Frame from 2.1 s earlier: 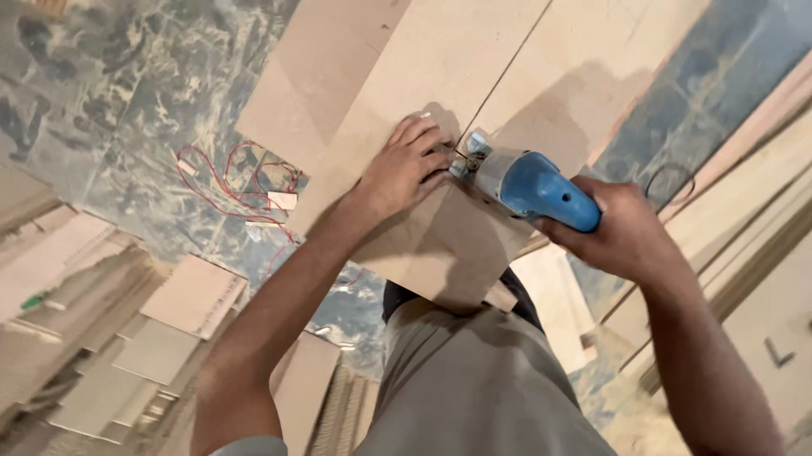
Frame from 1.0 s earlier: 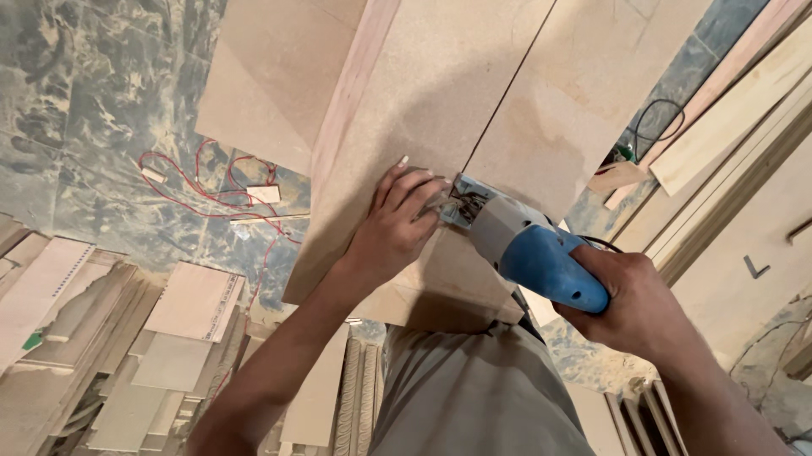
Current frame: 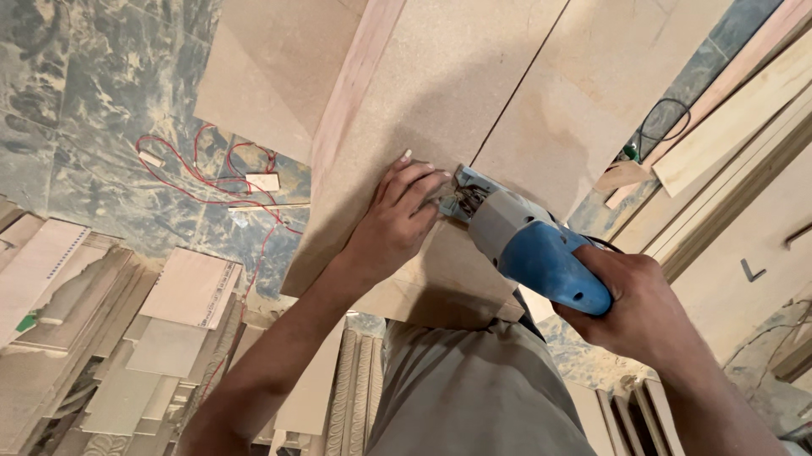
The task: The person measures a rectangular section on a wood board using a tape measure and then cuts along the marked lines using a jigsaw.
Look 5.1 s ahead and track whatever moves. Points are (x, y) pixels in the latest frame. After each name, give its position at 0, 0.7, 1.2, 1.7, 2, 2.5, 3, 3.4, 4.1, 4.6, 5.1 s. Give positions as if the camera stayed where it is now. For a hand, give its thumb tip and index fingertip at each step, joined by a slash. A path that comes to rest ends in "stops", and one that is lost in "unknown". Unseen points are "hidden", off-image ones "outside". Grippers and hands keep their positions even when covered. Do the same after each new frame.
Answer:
blue and grey corded jigsaw: (532, 247) (528, 244) (526, 245) (526, 244) (523, 241) (525, 243) (524, 244) (544, 249) (619, 277) (759, 243) outside
left hand: (436, 215)/(430, 212) (436, 215)/(429, 208) (435, 215)/(429, 209) (433, 214)/(428, 208) (433, 213)/(427, 209) (433, 215)/(426, 211) (433, 216)/(427, 209) (439, 220)/(437, 216) (441, 219)/(444, 210) (557, 236)/(559, 228) (640, 256)/(630, 250)
right hand: (561, 302)/(565, 273) (557, 300)/(568, 275) (555, 303)/(565, 274) (555, 299)/(567, 275) (554, 299)/(562, 269) (558, 303)/(565, 272) (558, 305)/(562, 271) (579, 309)/(583, 277) (645, 325)/(650, 309) (766, 255)/(761, 245) outside

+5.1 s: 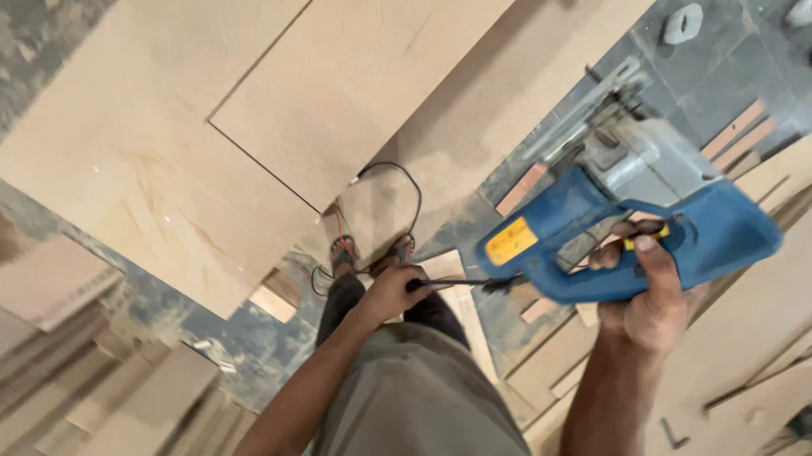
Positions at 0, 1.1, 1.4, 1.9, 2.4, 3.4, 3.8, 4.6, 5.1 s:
blue and grey corded jigsaw: (634, 209) outside outside outside outside outside outside outside outside
left hand: (433, 291)/(427, 285) (473, 199)/(471, 182) (532, 98)/(533, 93) (534, 1)/(526, 3) outside outside outside outside outside
right hand: (642, 245)/(641, 230) (772, 6)/outside outside outside outside outside outside outside outside

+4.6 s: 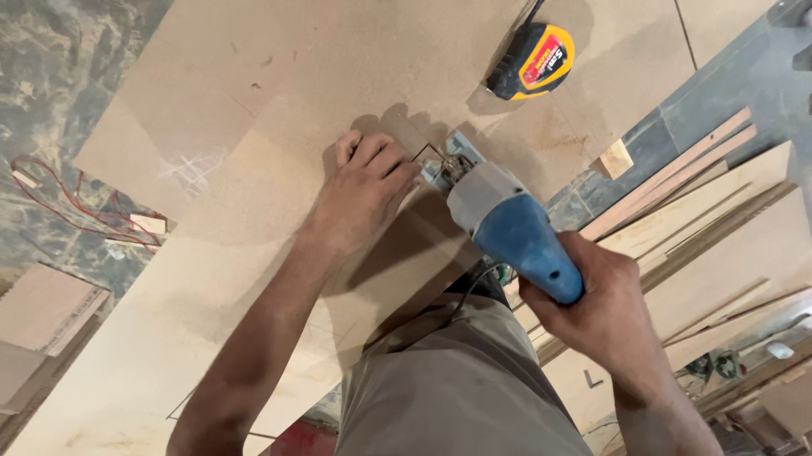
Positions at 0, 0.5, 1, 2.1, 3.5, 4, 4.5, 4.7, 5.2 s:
blue and grey corded jigsaw: (506, 219) (505, 230) (509, 244) (501, 236) (503, 225) (504, 224) (504, 222) (501, 221) (519, 235)
left hand: (414, 183)/(416, 168) (411, 184)/(409, 170) (405, 182)/(402, 168) (403, 165)/(407, 154) (397, 156)/(405, 139) (394, 156)/(403, 139) (397, 153)/(406, 132) (398, 153)/(406, 133) (397, 176)/(397, 165)
right hand: (524, 286)/(532, 260) (516, 278)/(528, 251) (516, 268)/(529, 248) (520, 257)/(532, 253) (525, 247)/(530, 240) (525, 246)/(532, 247) (523, 243)/(533, 242) (523, 244)/(531, 242) (540, 262)/(553, 258)

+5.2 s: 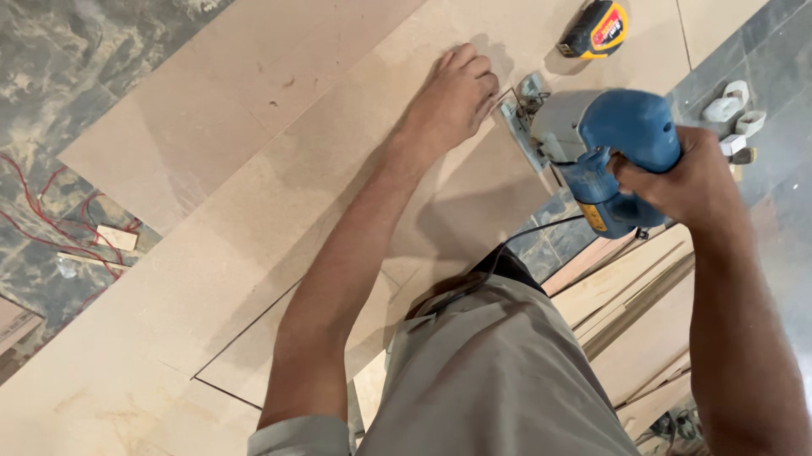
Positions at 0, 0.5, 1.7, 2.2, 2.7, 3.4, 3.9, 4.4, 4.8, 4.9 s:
blue and grey corded jigsaw: (600, 149) (606, 165) (598, 151) (613, 207) (643, 253) (631, 196) (464, 246) (500, 184) (491, 166) (490, 155)
left hand: (494, 100)/(495, 91) (495, 98)/(504, 75) (485, 89)/(492, 75) (500, 114)/(522, 87) (482, 93)/(492, 65) (658, 236)/(599, 221) (486, 297)/(443, 268) (500, 244)/(481, 204) (496, 208)/(484, 163) (499, 197)/(485, 153)
right hand: (623, 167)/(630, 168) (624, 185)/(630, 176) (621, 170)/(629, 164) (637, 248)/(640, 227) (662, 275)/(666, 270) (604, 272)/(631, 208) (504, 294)/(496, 255) (563, 130)/(566, 114) (593, 144)/(595, 143) (595, 152)/(598, 158)

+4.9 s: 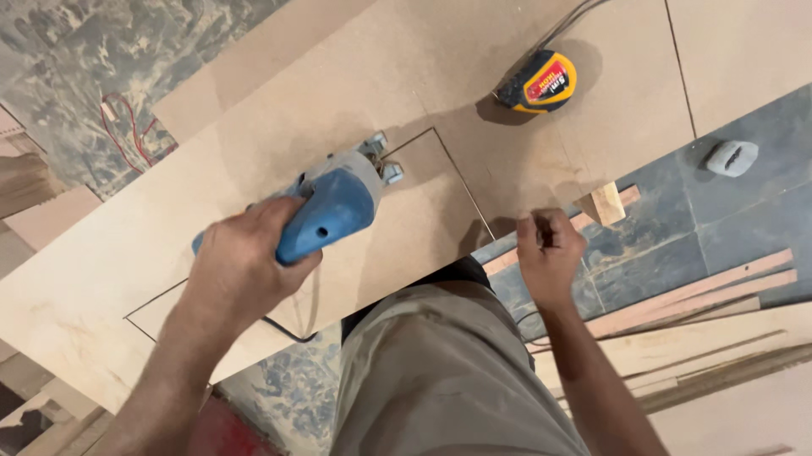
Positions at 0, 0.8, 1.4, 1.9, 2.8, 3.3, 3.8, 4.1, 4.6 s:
blue and grey corded jigsaw: (313, 206) (383, 173) (387, 176) (377, 177) (379, 181) (381, 180) (381, 180) (381, 180) (350, 198)
left hand: (316, 248)/(304, 204) (374, 215)/(360, 182) (381, 214)/(365, 183) (388, 217)/(369, 183) (401, 227)/(372, 183) (405, 225)/(376, 179) (402, 227)/(377, 179) (401, 227)/(379, 184) (361, 237)/(336, 198)
right hand: (523, 216)/(529, 223) (487, 230)/(485, 225) (482, 234)/(481, 235) (483, 233)/(478, 232) (481, 234)/(501, 258) (482, 234)/(500, 258) (485, 233)/(510, 259) (480, 238)/(502, 263) (485, 232)/(478, 237)

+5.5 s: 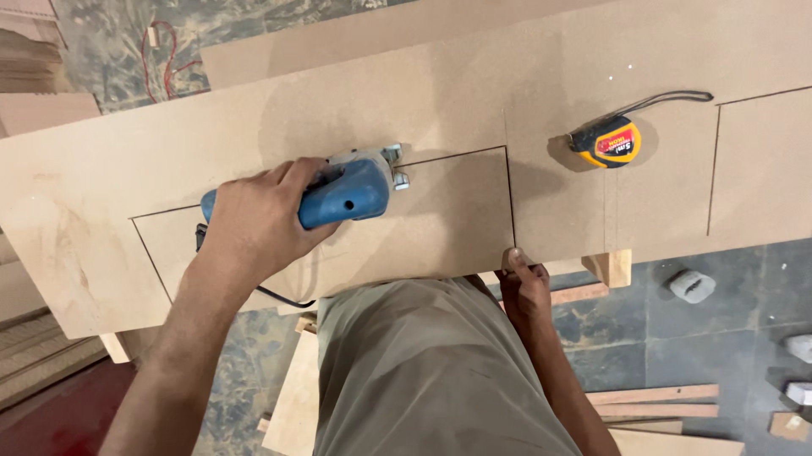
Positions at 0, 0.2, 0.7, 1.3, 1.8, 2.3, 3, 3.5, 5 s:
blue and grey corded jigsaw: (317, 193) (316, 195) (311, 201) (305, 212) stops
rectangular MDF panel piece: (349, 238) (349, 238) (349, 238) (349, 238) (296, 259) (289, 263) (266, 276) (265, 270) (300, 245)
left hand: (333, 214)/(319, 169) (329, 220)/(308, 169) (313, 227)/(281, 183) (273, 259)/(204, 255) (246, 327)/(266, 312) (188, 319)/(208, 274) (167, 315)/(188, 284) (169, 313)/(189, 289) (264, 322)/(276, 310)
right hand: (514, 253)/(514, 254) (516, 250)/(516, 259) (518, 250)/(510, 250) (516, 245)/(506, 249) (511, 253)/(509, 263) (523, 246)/(518, 247) (522, 242)/(517, 232) (522, 246)/(512, 236) (516, 239)/(516, 227)

